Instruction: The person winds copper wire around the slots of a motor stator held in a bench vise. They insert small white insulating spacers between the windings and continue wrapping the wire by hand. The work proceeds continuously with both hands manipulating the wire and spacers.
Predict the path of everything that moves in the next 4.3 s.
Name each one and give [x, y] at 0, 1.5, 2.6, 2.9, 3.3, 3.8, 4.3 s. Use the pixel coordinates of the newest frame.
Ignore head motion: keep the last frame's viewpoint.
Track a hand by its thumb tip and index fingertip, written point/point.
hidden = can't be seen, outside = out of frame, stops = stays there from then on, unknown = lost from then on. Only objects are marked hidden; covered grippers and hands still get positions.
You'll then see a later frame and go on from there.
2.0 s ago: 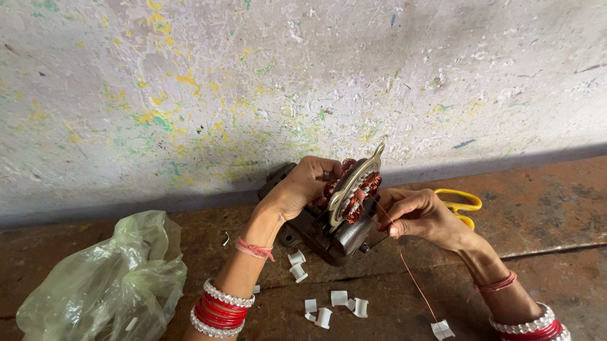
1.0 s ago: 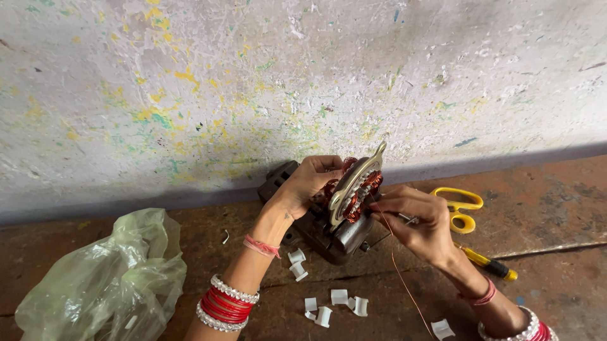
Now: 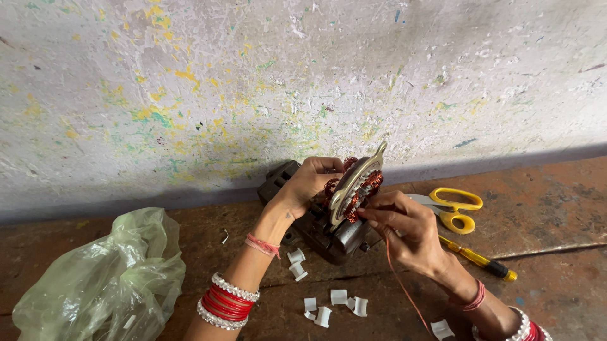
thin copper wire strand: [392, 268] [395, 270] [388, 272] [387, 279] [379, 264] [416, 294] [416, 281]
left hand: [346, 176]/[346, 181] [329, 180]/[334, 174] [350, 170]/[356, 174] [346, 173]/[351, 176] [343, 187]/[347, 189] [339, 190]/[342, 182] [336, 195]/[342, 189]
right hand: [371, 221]/[360, 213] [364, 220]/[366, 210] [365, 217]/[367, 208] [366, 217]/[367, 209] [376, 212]/[366, 207] [385, 209]/[375, 196] [388, 214]/[380, 208]

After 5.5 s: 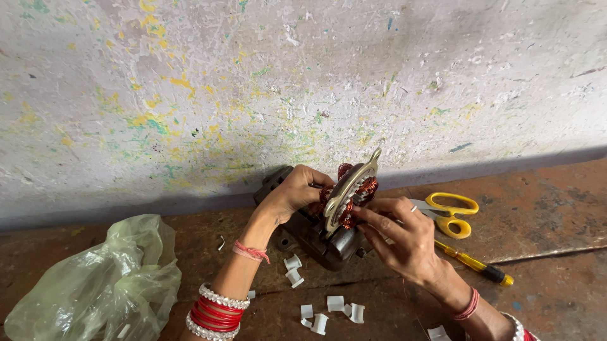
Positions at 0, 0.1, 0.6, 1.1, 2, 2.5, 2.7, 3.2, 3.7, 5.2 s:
thin copper wire strand: [403, 281] [402, 283] [399, 287] hidden hidden hidden [399, 284] [395, 282] [396, 273] [389, 278]
left hand: [336, 201]/[340, 195] [336, 201]/[340, 194] [336, 201]/[340, 195] [333, 200]/[341, 193] [337, 197]/[336, 195] [330, 198]/[336, 195] [329, 199]/[335, 195] [330, 198]/[334, 197] [333, 198]/[338, 195] [311, 211]/[327, 205]
right hand: [361, 227]/[357, 208] [360, 229]/[355, 209] [360, 221]/[359, 211] [366, 221]/[363, 214] [382, 221]/[360, 213] [382, 225]/[359, 213] [379, 229]/[360, 211] [373, 221]/[357, 216] [362, 220]/[362, 207] [368, 219]/[358, 209]

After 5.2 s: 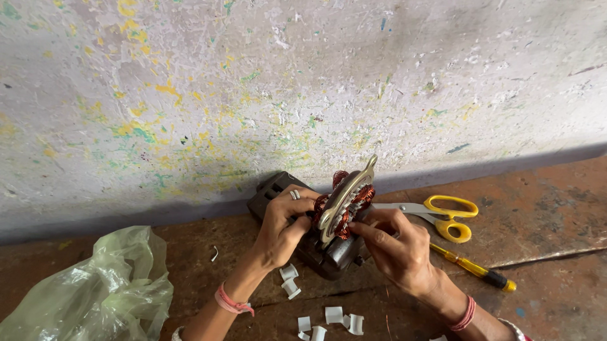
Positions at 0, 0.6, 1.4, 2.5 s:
left hand: [306, 223]/[322, 216] [318, 248]/[325, 220] [354, 230]/[327, 223] [351, 230]/[330, 223]

